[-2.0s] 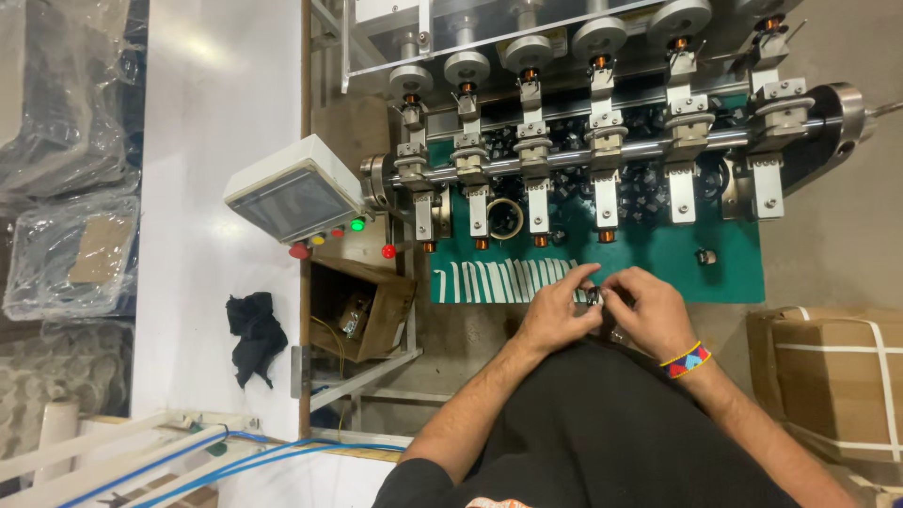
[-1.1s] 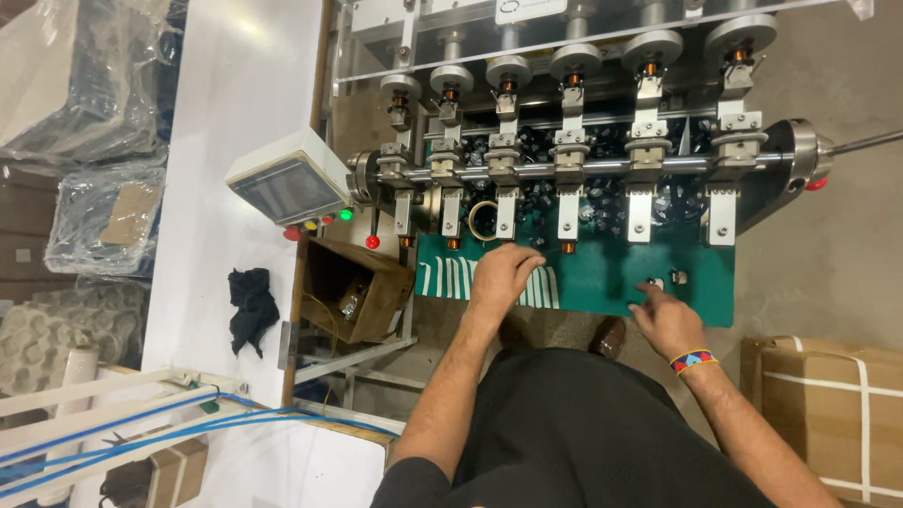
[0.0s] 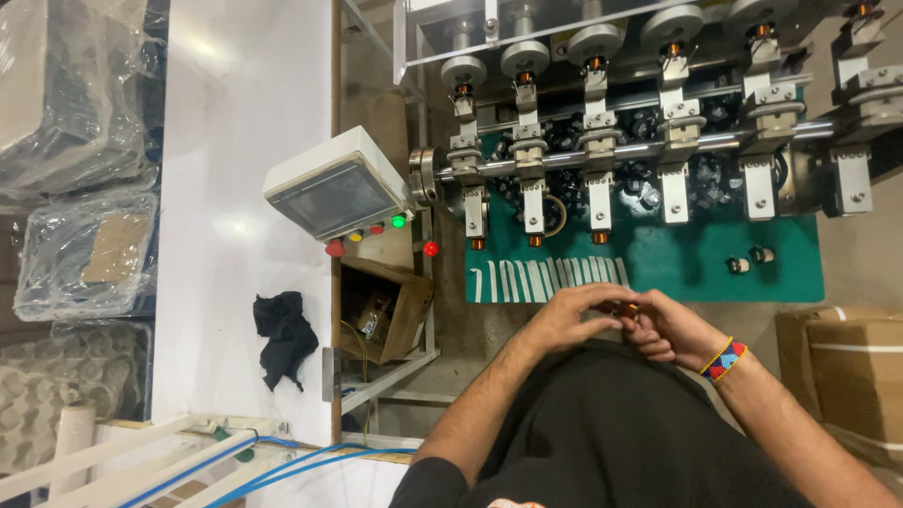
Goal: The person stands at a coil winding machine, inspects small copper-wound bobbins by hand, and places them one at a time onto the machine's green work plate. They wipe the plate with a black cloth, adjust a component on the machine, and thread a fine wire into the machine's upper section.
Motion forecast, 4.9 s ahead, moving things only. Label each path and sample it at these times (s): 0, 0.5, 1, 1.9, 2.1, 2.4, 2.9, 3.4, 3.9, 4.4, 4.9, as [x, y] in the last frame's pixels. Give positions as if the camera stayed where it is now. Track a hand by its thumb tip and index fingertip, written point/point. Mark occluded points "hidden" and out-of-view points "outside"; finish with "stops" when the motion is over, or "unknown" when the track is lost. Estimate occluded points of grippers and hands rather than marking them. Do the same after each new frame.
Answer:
small copper-wound bobbin: [628, 309] [645, 292] [649, 280] [605, 287] [636, 285] [627, 272] [653, 268] [672, 278] [676, 295] [652, 298] [610, 308]
white tape strip: [621, 271] [621, 271] [621, 271] [617, 326] [638, 319] [636, 295] [650, 290] [671, 288] [672, 296] hidden hidden
left hand: [620, 324]/[634, 293] [635, 304]/[643, 281] [636, 292]/[624, 270] [602, 303]/[592, 268] [623, 306]/[629, 268] [624, 289]/[621, 263] [645, 287]/[643, 257] [650, 287]/[649, 269] [641, 300]/[653, 290] [647, 316]/[638, 259] [611, 321]/[611, 300]
right hand: [633, 293]/[629, 325] [656, 300]/[653, 304] [642, 320]/[632, 323] [613, 311]/[609, 298] [632, 290]/[633, 273] [644, 325]/[631, 330] [674, 301]/[663, 316] [694, 295]/[693, 294] [687, 293]/[683, 289] [655, 291]/[649, 283] [616, 318]/[616, 301]

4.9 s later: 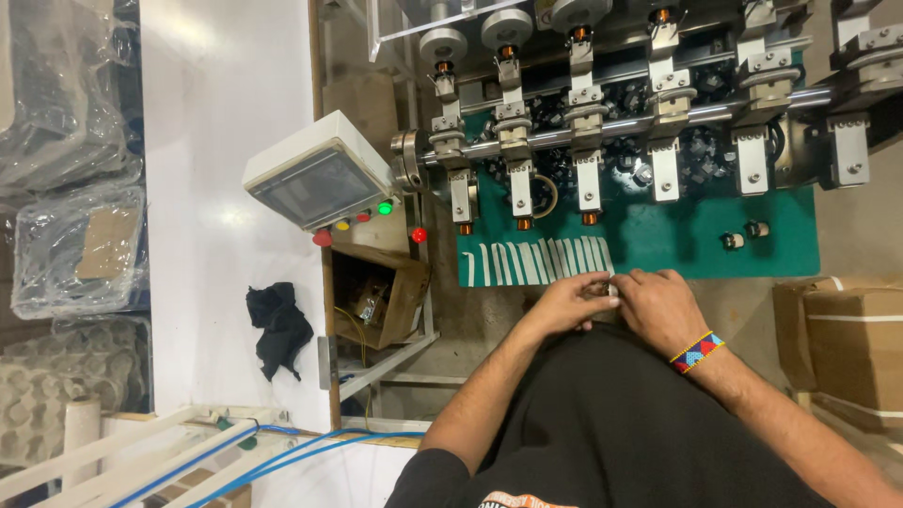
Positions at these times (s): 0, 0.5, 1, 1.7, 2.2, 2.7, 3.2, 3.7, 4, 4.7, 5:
small copper-wound bobbin: [610, 289] [710, 250] [716, 229] stops
small copper-wound bobbin: [590, 219] [590, 219] [590, 219] [592, 278] [585, 254] [610, 263] [582, 258] [562, 276] [588, 260] [626, 272] [621, 269]
white tape strip: [605, 254] [605, 254] [605, 254] [605, 254] [605, 254] [605, 254] [605, 254] [598, 257] [595, 263] [638, 275] [623, 269]
left hand: [611, 301]/[611, 280] [583, 240]/[570, 230] [586, 256]/[597, 261] [576, 292]/[577, 264] [591, 270]/[587, 242] [610, 279]/[607, 253] [583, 270]/[569, 250] [569, 288]/[555, 266] [590, 276]/[584, 239] [606, 269]/[620, 261] [614, 283]/[621, 252]
right hand: [616, 299]/[615, 282] [702, 244]/[709, 239] [624, 260]/[620, 243] [597, 265]/[600, 291] [621, 275]/[614, 288] [633, 269]/[632, 270] [615, 280]/[607, 270] [590, 254]/[589, 250] [599, 267]/[595, 249] [651, 274]/[651, 268] [652, 263]/[656, 241]

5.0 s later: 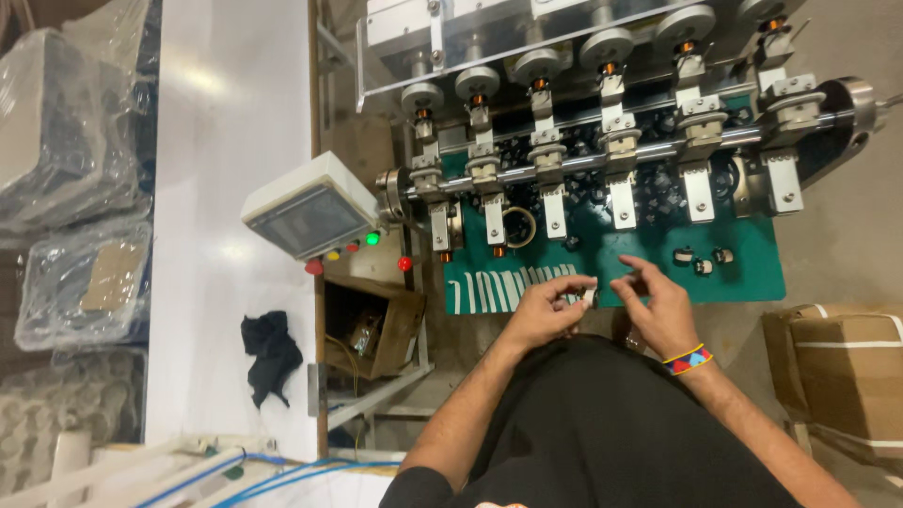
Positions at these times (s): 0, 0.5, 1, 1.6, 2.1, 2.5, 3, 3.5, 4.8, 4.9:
small copper-wound bobbin: [586, 295] [604, 296] [662, 271] [654, 261] stops
small copper-wound bobbin: [498, 251] [498, 251] [499, 252] [500, 252] [536, 323] [582, 307] [605, 269] [600, 284] [589, 291] [587, 281]
white tape strip: hidden hidden [572, 279] [572, 279] [572, 279] [572, 279] [572, 279] [572, 279] [598, 319] [597, 298]
left hand: [583, 308]/[589, 279] [609, 309]/[584, 270] [505, 240]/[481, 222] [521, 275]/[524, 275] [532, 333]/[539, 308] [575, 324]/[588, 294] [603, 284]/[601, 259] [600, 299]/[589, 276] [589, 304]/[595, 279] [588, 299]/[590, 273]
right hand: [615, 289]/[618, 268] [621, 314]/[608, 289] [651, 276]/[656, 267] [508, 252]/[501, 253] [555, 311]/[560, 336] [594, 294]/[597, 323] [635, 299]/[631, 301] [603, 323]/[604, 329] [600, 306]/[606, 277] [607, 323]/[609, 306]

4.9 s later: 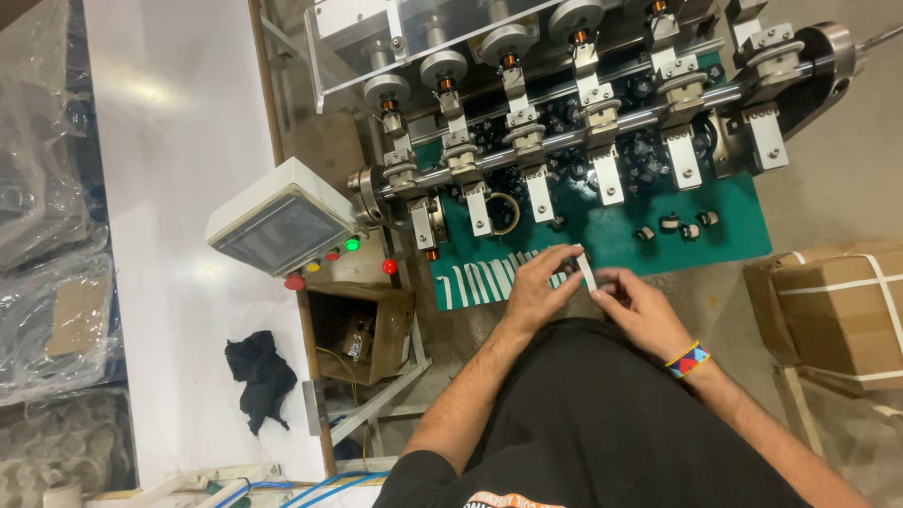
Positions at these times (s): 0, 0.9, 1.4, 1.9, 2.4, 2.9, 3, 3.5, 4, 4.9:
small copper-wound bobbin: [576, 258] [602, 271] [599, 274] [624, 258] [649, 243] stops
small copper-wound bobbin: [430, 255] [430, 255] [430, 255] [430, 255] [430, 255] [448, 283] [478, 293] [535, 254] [585, 254] [515, 300]
white tape strip: [587, 274] [609, 265] hidden hidden hidden hidden hidden hidden hidden hidden
left hand: [579, 276]/[578, 249] [607, 291]/[593, 246] [610, 285]/[580, 246] [442, 239]/[420, 230] [441, 264]/[447, 263] [447, 288]/[440, 274] [468, 302]/[463, 281] [533, 263]/[535, 242] [586, 267]/[578, 242] [529, 310]/[517, 290]
right hand: [599, 297]/[599, 279] [622, 257]/[614, 247] [624, 283]/[603, 262] [641, 256]/[651, 245] [490, 276]/[487, 264] [463, 266]/[468, 291] [492, 273]/[499, 303] [569, 286]/[564, 302] [599, 272]/[607, 278] [544, 254]/[547, 252]

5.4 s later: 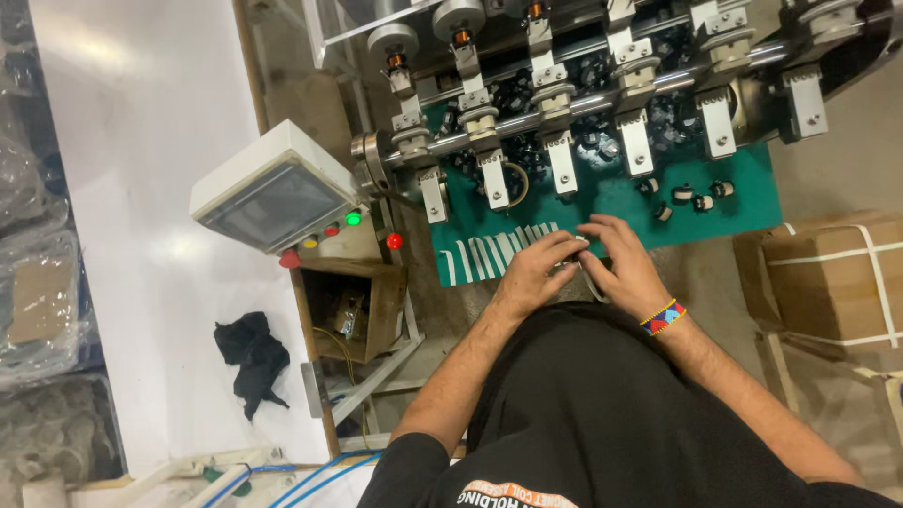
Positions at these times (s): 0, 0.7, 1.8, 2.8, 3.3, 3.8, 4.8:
small copper-wound bobbin: [578, 247] [577, 234] [657, 252] [694, 221] [702, 205] stops
white tape strip: [588, 278] [598, 241] [663, 237] hidden hidden hidden hidden
left hand: [576, 269]/[585, 243] [570, 243]/[568, 227] [655, 271]/[638, 217] [605, 206]/[572, 155] [618, 204]/[609, 165] [550, 160]/[583, 145] [612, 215]/[606, 174]
right hand: [587, 257]/[589, 232] [625, 253]/[625, 249] [655, 249]/[650, 240] [681, 222]/[710, 214] [671, 308]/[678, 307] [684, 316]/[681, 317] [680, 316]/[679, 320]

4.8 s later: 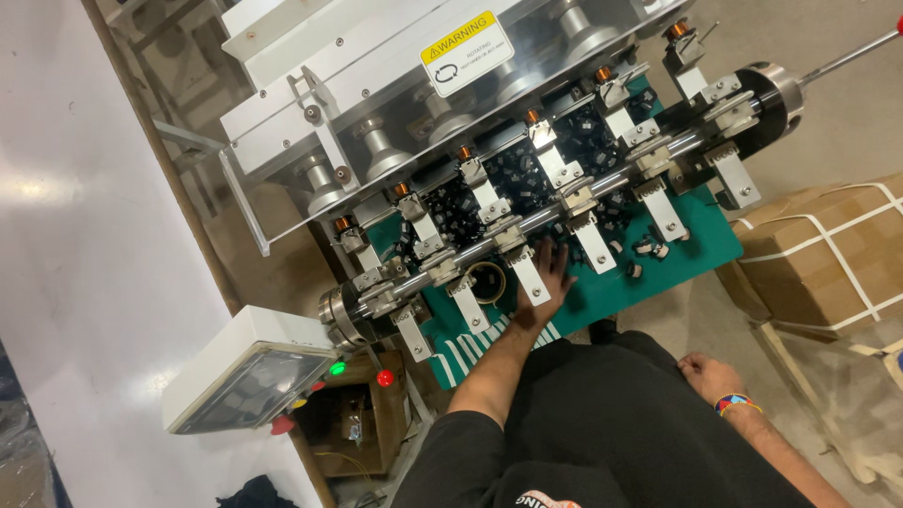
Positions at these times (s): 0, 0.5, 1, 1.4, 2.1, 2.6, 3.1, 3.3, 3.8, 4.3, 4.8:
handful of black plastic bobbins: hidden hidden [553, 245] [553, 249] [524, 329] [603, 303] [654, 297] [650, 301] [630, 304] [625, 315] [588, 317]
empty black plastic bobbin: hidden hidden hidden hidden [581, 275] [647, 273] [701, 254] [714, 221] [709, 209] [716, 209] [716, 209]
empty black plastic bobbin: hidden hidden hidden hidden hidden hidden hidden hidden [625, 282] [644, 281] [634, 235]
left hand: [579, 274]/[562, 238] [577, 272]/[575, 237] [551, 243]/[559, 224] [564, 243]/[554, 230] [507, 308]/[528, 297] [615, 274]/[624, 273] [657, 262]/[674, 273] [650, 269]/[661, 267] [636, 280]/[627, 269] [627, 276]/[643, 281] [593, 298]/[580, 284]
right hand: [671, 355]/[671, 356] [671, 358]/[669, 355] [666, 355]/[665, 351] [659, 350]/[660, 346] [560, 272]/[574, 262] [634, 283]/[631, 259] [686, 260]/[673, 249] [692, 227]/[678, 218] [679, 216]/[665, 217] [644, 297]/[632, 276] [633, 235]/[624, 234]

